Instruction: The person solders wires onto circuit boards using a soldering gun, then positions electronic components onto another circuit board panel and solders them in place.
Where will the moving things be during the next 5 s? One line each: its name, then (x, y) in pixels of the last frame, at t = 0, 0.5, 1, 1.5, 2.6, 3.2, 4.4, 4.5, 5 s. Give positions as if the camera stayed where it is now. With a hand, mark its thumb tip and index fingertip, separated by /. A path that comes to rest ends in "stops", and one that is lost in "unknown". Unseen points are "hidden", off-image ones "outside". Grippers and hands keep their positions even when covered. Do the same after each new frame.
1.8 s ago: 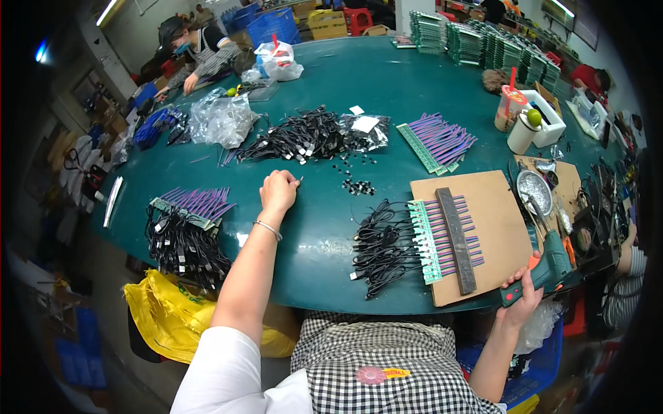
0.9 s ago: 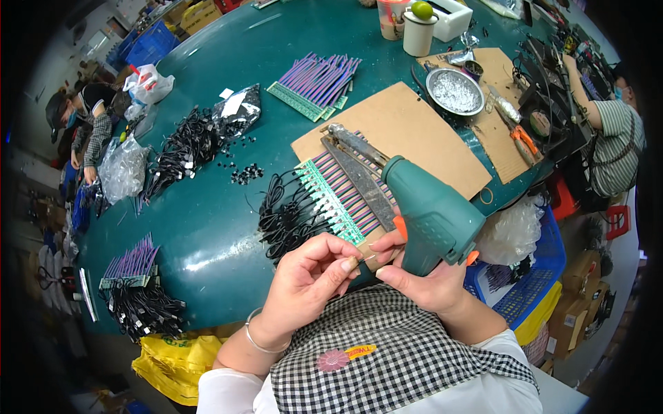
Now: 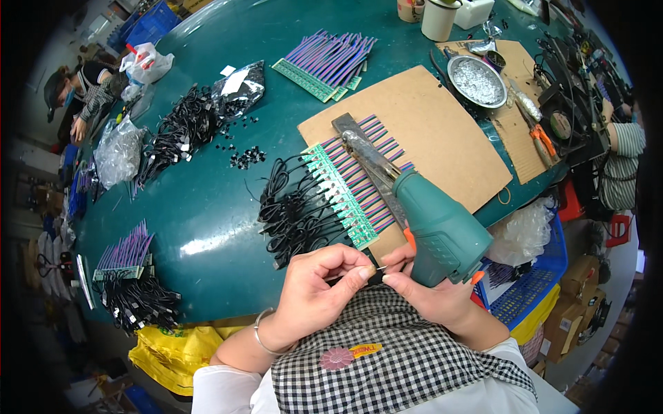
green soldering gun: (435, 223) (455, 201) (430, 203) (434, 204) (488, 262) (485, 260) (494, 267) (493, 267) (504, 256)
coiled black USB cable: (337, 277) (335, 268) (337, 268) (342, 271) (334, 245) (336, 245) (338, 249) stops
left hand: (367, 271)/(367, 267) (366, 264)/(364, 261) (371, 261)/(367, 260) (376, 261)/(372, 259) (349, 234)/(343, 238) (349, 233)/(344, 237) (352, 237)/(346, 241) stops
right hand: (391, 277)/(405, 230) (403, 260)/(417, 212) (389, 265)/(406, 210) (394, 262)/(405, 214) (461, 302)/(464, 271) (458, 301)/(464, 274) (465, 308)/(471, 276) (463, 304)/(472, 274) (474, 296)/(480, 266)

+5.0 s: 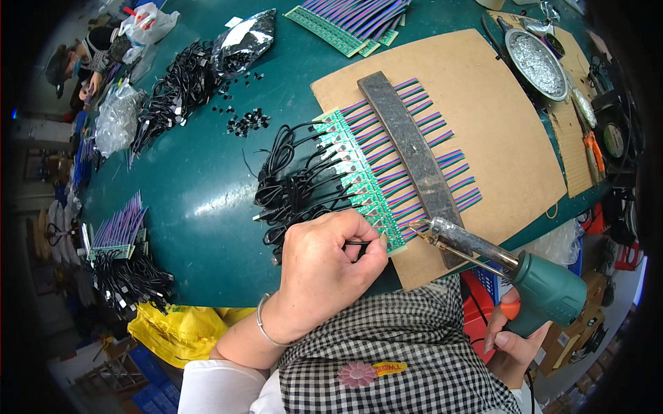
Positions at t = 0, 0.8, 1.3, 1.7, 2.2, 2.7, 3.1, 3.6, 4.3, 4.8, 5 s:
green soldering gun: (542, 287) (544, 281) (626, 221) (616, 164) (611, 210) (604, 221) (605, 220) (596, 221) (601, 227) (591, 236) (572, 242)
coiled black USB cable: (355, 245) (352, 242) (345, 238) (326, 262) (326, 262) (326, 262) (326, 262) (326, 262) (326, 262) (326, 262) hidden
coiled black USB cable: hidden hidden hidden hidden hidden hidden (159, 134) (142, 140) (196, 181) (211, 184) (282, 259)
left hand: (374, 237)/(366, 243) (371, 238)/(363, 242) (372, 238)/(363, 241) (326, 270)/(326, 251) (192, 215)/(182, 205) (157, 158)/(144, 152) (162, 140)/(150, 140) (137, 142)/(134, 150) (176, 175)/(181, 165) (210, 184)/(205, 181) (281, 236)/(290, 238)
right hand: (500, 329)/(512, 290) (501, 330)/(511, 284) (599, 264)/(601, 204) (591, 179)/(592, 158) (574, 256)/(579, 196) (566, 263)/(578, 210) (562, 262)/(582, 214) (555, 264)/(569, 216) (561, 272)/(573, 214) (547, 284)/(557, 225) (513, 299)/(534, 234)

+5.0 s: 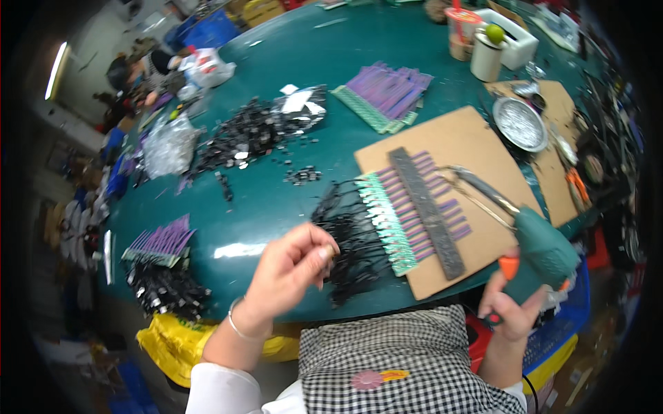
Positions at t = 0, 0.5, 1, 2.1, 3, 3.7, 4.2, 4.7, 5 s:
green soldering gun: (541, 246) (468, 257) (498, 252) (497, 271) (515, 305) (523, 301) (527, 296) (525, 303) (524, 311)
coiled black USB cable: (327, 267) (396, 315) (385, 316) (378, 300) (377, 267) stops
left hand: (329, 249)/(334, 253) (417, 307)/(415, 304) (415, 314)/(413, 314) (402, 288)/(398, 287) (391, 262)/(382, 268) stops
right hand: (498, 295)/(511, 248) (432, 298)/(440, 287) (446, 303)/(471, 253) (440, 320)/(464, 269) (484, 340)/(492, 315) (492, 339)/(498, 310) (495, 335)/(502, 304) (495, 342)/(501, 309) (492, 346)/(503, 313)

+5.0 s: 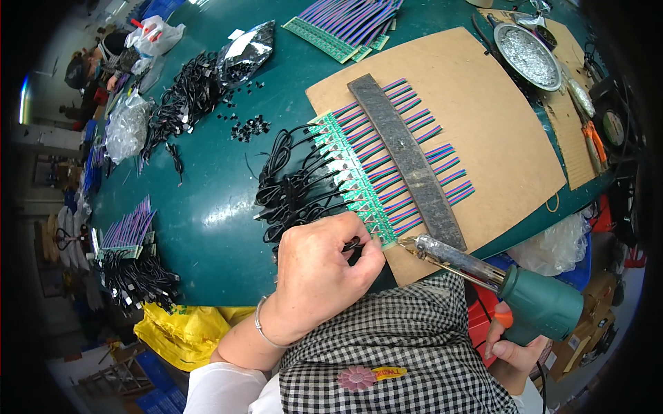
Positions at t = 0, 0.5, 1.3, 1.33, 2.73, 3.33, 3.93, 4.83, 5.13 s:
green soldering gun: (536, 301) (529, 303) (550, 291) (552, 290) (514, 159) (522, 170) (495, 160) (486, 174) (540, 163)
circuit board panel with black cables: (353, 178) (353, 178) (353, 178) (353, 178) (352, 169) (90, 242) (114, 248) stops
dark metal bar: (408, 160) (408, 160) (408, 160) (408, 160) (459, 124) (467, 149) (456, 122) (460, 106) (497, 138)
circuit board panel with purple wires: (320, 39) (320, 39) (320, 39) (320, 39) (320, 39) (320, 39) (320, 39) (292, 40) (305, 121)
right hand: (495, 344)/(511, 299) (489, 344)/(505, 302) (506, 338)/(519, 289) (507, 337)/(519, 287) (484, 196)/(528, 133) (481, 212)/(531, 146) (490, 199)/(517, 156) (481, 205)/(523, 161) (507, 199)/(542, 174)

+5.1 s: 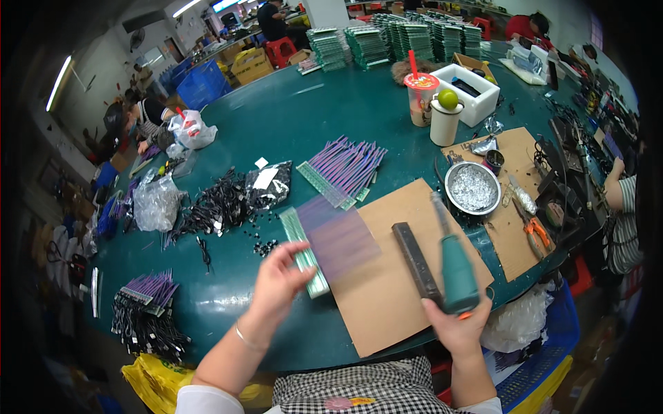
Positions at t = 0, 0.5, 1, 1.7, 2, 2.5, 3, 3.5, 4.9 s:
green soldering gun: (457, 271) (441, 290) (373, 299) (491, 255) (447, 258) (436, 265) (371, 268) (373, 268) (425, 294)
dark metal bar: (417, 264) (388, 275) (352, 270) (362, 289) stops
circuit board panel with purple wires: (305, 253) (337, 304) stops
small black electronic component: hidden hidden hidden hidden hidden (275, 253) (324, 299) (352, 311) (322, 280)
left hand: (313, 272)/(308, 248) (345, 312)/(307, 272) (347, 314)/(315, 265) (274, 254)/(271, 250) (278, 256)/(272, 254) (276, 260)/(272, 255) (318, 297)/(311, 285) (341, 310)/(337, 302) (316, 274)/(319, 282)
right hand: (431, 298)/(459, 278) (406, 318)/(427, 302) (377, 315)/(388, 285) (463, 293)/(479, 271) (419, 297)/(445, 263) (401, 307)/(419, 273) (346, 311)/(353, 292) (355, 313)/(362, 290) (401, 336)/(419, 299)

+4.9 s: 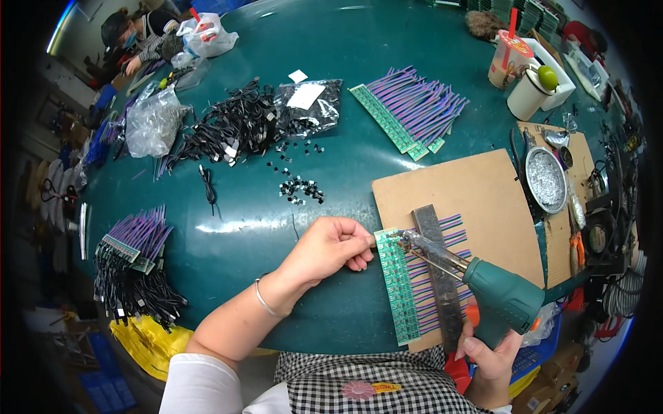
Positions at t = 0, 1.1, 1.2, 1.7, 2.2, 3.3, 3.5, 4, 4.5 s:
green soldering gun: (500, 295) (492, 288) (491, 287) (496, 284) (504, 290) (590, 253) (594, 268) (565, 268) (481, 289)
small black electronic component: (374, 244) hidden hidden (374, 238) (376, 238) (358, 238) (373, 233) stops
small black electronic component: hidden hidden hidden hidden hidden hidden hidden (304, 200) (418, 341)
right hand: (469, 340)/(487, 296) (455, 334)/(475, 294) (455, 334)/(473, 295) (459, 331)/(475, 293) (463, 337)/(481, 298) (566, 265)/(572, 248) (566, 293)/(574, 268) (531, 309)/(540, 270) (425, 347)/(460, 293)

